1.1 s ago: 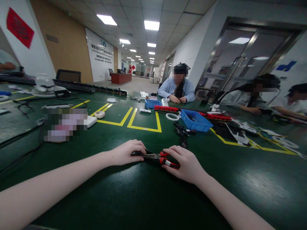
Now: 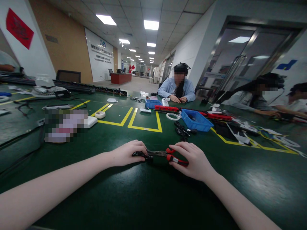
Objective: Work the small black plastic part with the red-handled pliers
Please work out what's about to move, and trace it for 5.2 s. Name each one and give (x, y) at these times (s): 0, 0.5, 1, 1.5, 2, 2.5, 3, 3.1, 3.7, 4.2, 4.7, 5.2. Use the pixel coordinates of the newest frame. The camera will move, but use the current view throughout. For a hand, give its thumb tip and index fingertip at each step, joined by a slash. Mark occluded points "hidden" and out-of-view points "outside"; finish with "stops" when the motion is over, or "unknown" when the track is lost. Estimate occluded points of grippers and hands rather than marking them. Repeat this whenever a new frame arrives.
red-handled needle-nose pliers: (169, 155) (172, 148) (167, 155) (165, 155) (167, 150) (165, 155) (166, 160) (166, 160) (165, 162) (166, 167) (167, 160) (169, 155)
small black plastic part: (143, 156) (144, 155) (144, 157) (143, 157) (145, 153) (144, 153) (146, 151) (146, 151) (148, 151) (145, 150) stops
left hand: (144, 160)/(146, 157) (143, 160)/(147, 158) (143, 160)/(147, 158) (144, 158)/(147, 157) (143, 156)/(146, 154) (142, 156)/(145, 154) (143, 155)/(147, 153) (143, 155)/(147, 153) (143, 154)/(149, 151) (144, 153)/(146, 152) (143, 151)/(145, 152) (143, 154)/(145, 151)
right hand: (171, 161)/(169, 147) (174, 152)/(173, 142) (168, 167)/(166, 148) (171, 163)/(168, 149) (171, 157)/(171, 147) (170, 162)/(168, 147) (172, 165)/(167, 149) (172, 163)/(167, 148) (170, 153)/(166, 150) (176, 182)/(166, 153) (173, 168)/(167, 151) (174, 162)/(170, 150)

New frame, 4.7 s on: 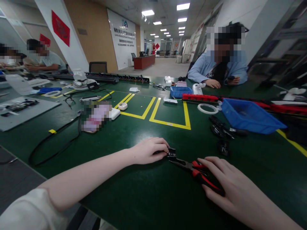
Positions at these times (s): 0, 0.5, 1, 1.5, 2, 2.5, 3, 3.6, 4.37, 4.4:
red-handled needle-nose pliers: (196, 169) (200, 164) (204, 159) (193, 169) (197, 168) (198, 170) (195, 170) stops
small black plastic part: (168, 153) (166, 151) (168, 153) (167, 161) stops
left hand: (165, 154)/(168, 155) (166, 157)/(167, 154) (166, 158)/(168, 156) (166, 164)/(173, 164) (166, 166)/(171, 166) stops
right hand: (203, 182)/(197, 159) (207, 174)/(201, 157) (213, 167)/(206, 155) (204, 174)/(196, 158) (206, 174)/(198, 159) (202, 176)/(198, 161) (197, 177)/(195, 161) (194, 180)/(198, 166) stops

